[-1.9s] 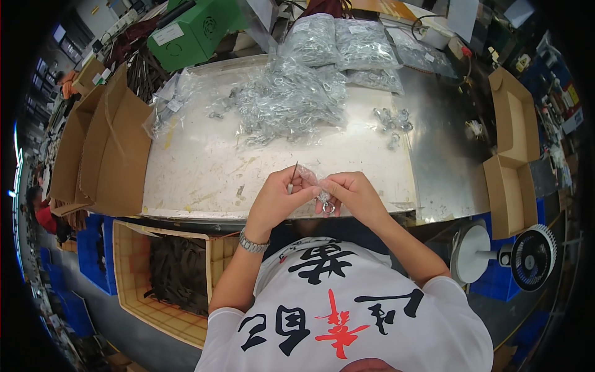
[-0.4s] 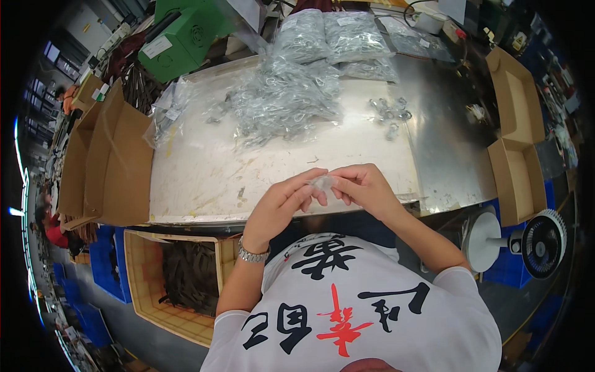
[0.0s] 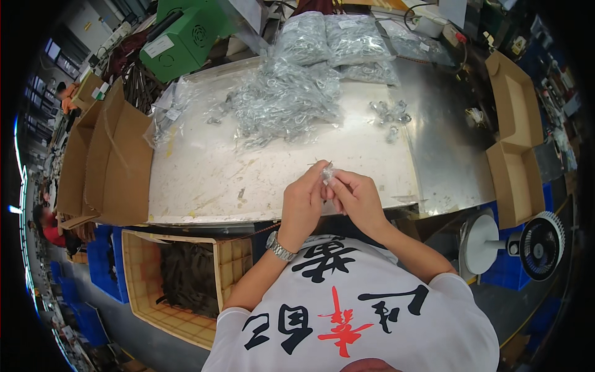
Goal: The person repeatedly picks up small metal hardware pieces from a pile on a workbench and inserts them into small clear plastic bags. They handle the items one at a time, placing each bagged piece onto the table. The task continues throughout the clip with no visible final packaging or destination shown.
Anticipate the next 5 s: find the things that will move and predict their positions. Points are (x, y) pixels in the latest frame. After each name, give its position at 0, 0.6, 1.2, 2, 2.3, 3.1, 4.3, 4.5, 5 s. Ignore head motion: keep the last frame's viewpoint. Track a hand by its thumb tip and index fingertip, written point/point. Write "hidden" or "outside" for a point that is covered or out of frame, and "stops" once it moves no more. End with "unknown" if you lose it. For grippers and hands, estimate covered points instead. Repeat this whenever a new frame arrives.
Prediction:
small pointed snips: hidden (304, 164) (304, 162) (285, 148) (288, 151) (310, 158) (307, 164) (309, 169) (295, 166)
silver swivel snap hook: hidden hidden (341, 98) (315, 158) (314, 154) (324, 169) (314, 156) (325, 162) (314, 159)
small clear plastic bag: hidden hidden (341, 99) (315, 157) (317, 151) (325, 170) (315, 153) (324, 159) (324, 156)
left hand: (319, 178)/(326, 161) (305, 169)/(313, 170) (308, 167)/(315, 168) (306, 152)/(303, 156) (305, 151)/(303, 156) (316, 157)/(309, 171) (322, 160)/(328, 161) (324, 171)/(330, 177) (315, 166)/(317, 165)
right hand: (331, 181)/(321, 184) (333, 94)/(334, 85) (342, 98)/(339, 98) (328, 133)/(319, 128) (322, 159)/(321, 157) (327, 174)/(331, 178) (321, 142)/(305, 151) (329, 135)/(305, 145) (337, 145)/(320, 150)

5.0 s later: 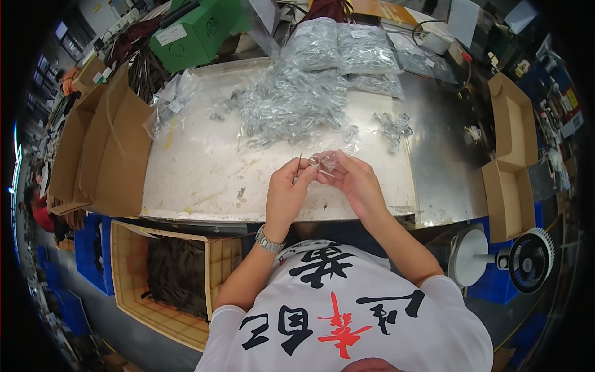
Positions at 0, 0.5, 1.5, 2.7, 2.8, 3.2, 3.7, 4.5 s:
small pointed snips: (297, 169) (288, 171) (290, 175) (297, 175) (298, 176) (290, 168) (298, 185) (294, 201)
silver swivel snap hook: (317, 164) (315, 167) (315, 165) (324, 165) (326, 165) (329, 174) (323, 187) (322, 204)
small clear plastic bag: (327, 162) (329, 160) (330, 158) (329, 160) (328, 161) (330, 159) (314, 176) (312, 202)
left hand: (318, 171)/(320, 170) (309, 166)/(312, 163) (308, 167)/(312, 164) (316, 167)/(311, 154) (316, 169)/(311, 155) (308, 167)/(318, 167) (317, 176)/(316, 178) (316, 201)/(321, 195)
right hand: (341, 151)/(323, 156) (342, 150)/(323, 154) (342, 150)/(323, 150) (335, 160)/(315, 160) (331, 163)/(313, 165) (331, 173)/(320, 187) (322, 194)/(327, 200) (329, 203)/(325, 216)

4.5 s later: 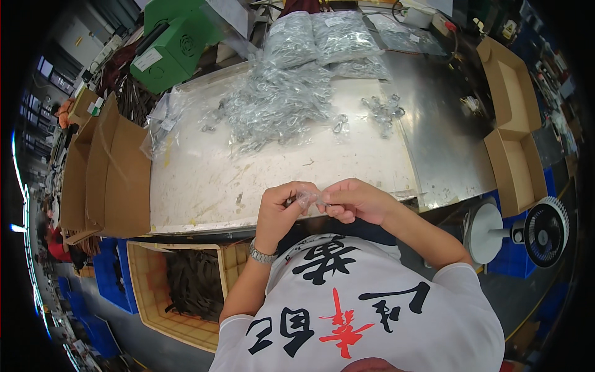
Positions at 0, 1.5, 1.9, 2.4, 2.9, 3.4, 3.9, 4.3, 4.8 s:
small pointed snips: (290, 200) (312, 172) (310, 171) (308, 171) (283, 158) (275, 165) (299, 168) (300, 163) (296, 164)
silver swivel snap hook: (340, 124) (340, 124) (340, 124) (326, 142) (310, 162) (316, 156) (320, 159) (323, 156) (318, 157)
small clear plastic bag: (340, 127) (340, 127) (340, 127) (339, 123) (308, 160) (309, 160) (322, 153) (328, 146) (324, 150)
left hand: (312, 197)/(316, 190) (314, 177)/(323, 174) (314, 178)/(323, 176) (313, 179)/(321, 176) (295, 155)/(296, 165) (295, 166)/(298, 168) (318, 172)/(326, 168) (320, 166)/(327, 164) (314, 163)/(319, 161)
right hand: (325, 197)/(322, 211) (354, 225)/(324, 208) (374, 182)/(350, 174) (347, 124)/(343, 118) (322, 158)/(323, 165) (326, 143)/(324, 150) (325, 146)/(320, 145) (331, 130)/(322, 134) (336, 137)/(321, 144)

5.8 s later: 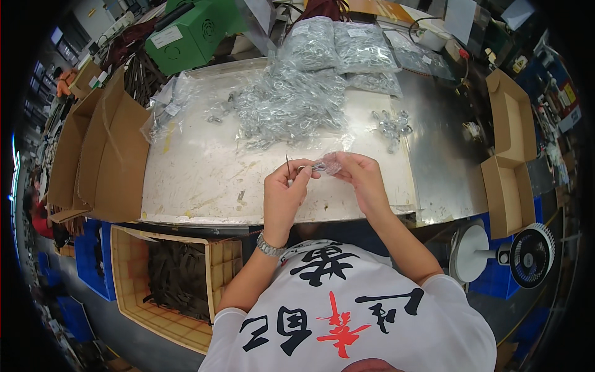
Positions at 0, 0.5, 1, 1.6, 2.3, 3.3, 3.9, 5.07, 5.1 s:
small pointed snips: (289, 171) (304, 178) (296, 172) (285, 172) hidden (307, 169) (292, 172) (318, 174) (318, 174)
silver swivel snap hook: (314, 167) (328, 165) (326, 194) (324, 185) (333, 182) hidden hidden hidden hidden
small clear plastic bag: (331, 164) (323, 163) (315, 172) (313, 175) (329, 179) hidden hidden hidden hidden
silver swivel snap hook: hidden hidden hidden hidden hidden hidden (333, 150) (331, 172) (330, 172)
small clear plastic bag: hidden hidden hidden hidden hidden hidden (327, 146) (332, 167) (332, 169)
left hand: (309, 168)/(314, 165) (322, 174)/(318, 156) (315, 176)/(320, 174) (306, 170)/(310, 168) (325, 189)/(330, 170) (311, 174)/(318, 176) (299, 146)/(309, 150) (322, 168)/(318, 168) (323, 169)/(320, 169)
right hand: (342, 152)/(328, 157) (331, 165)/(320, 157) (326, 185)/(313, 168) (328, 191)/(329, 188) (335, 184)/(332, 194) (351, 117)/(354, 116) (340, 137)/(334, 141) (333, 176)/(329, 178) (333, 177)/(330, 179)

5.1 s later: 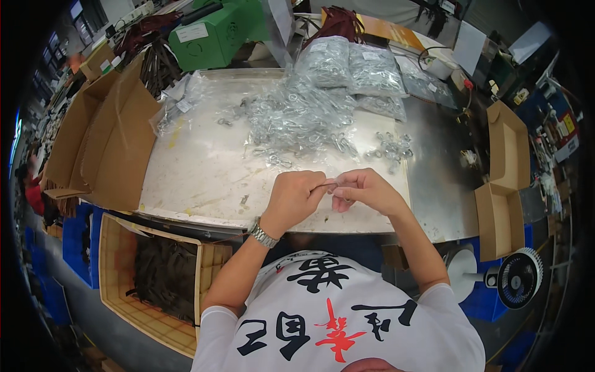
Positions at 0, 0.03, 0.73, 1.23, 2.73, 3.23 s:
small pointed snips: (322, 186) (321, 186) (312, 179) (315, 189) (298, 191) (292, 188)
silver swivel snap hook: (334, 185) (333, 185) (334, 167) (331, 184) (327, 180) (324, 182)
small clear plastic bag: (336, 181) (335, 182) (338, 169) (334, 180) (330, 180) (327, 179)
left hand: (326, 181)/(322, 181) (327, 182)/(324, 181) (328, 177)/(328, 162) (334, 193)/(336, 179) (320, 185)/(316, 171) (317, 186)/(316, 170)
right hand: (336, 190)/(331, 191) (336, 191)/(332, 193) (336, 172)/(321, 173) (346, 167)/(323, 170) (340, 171)/(319, 172) (338, 175)/(319, 181)

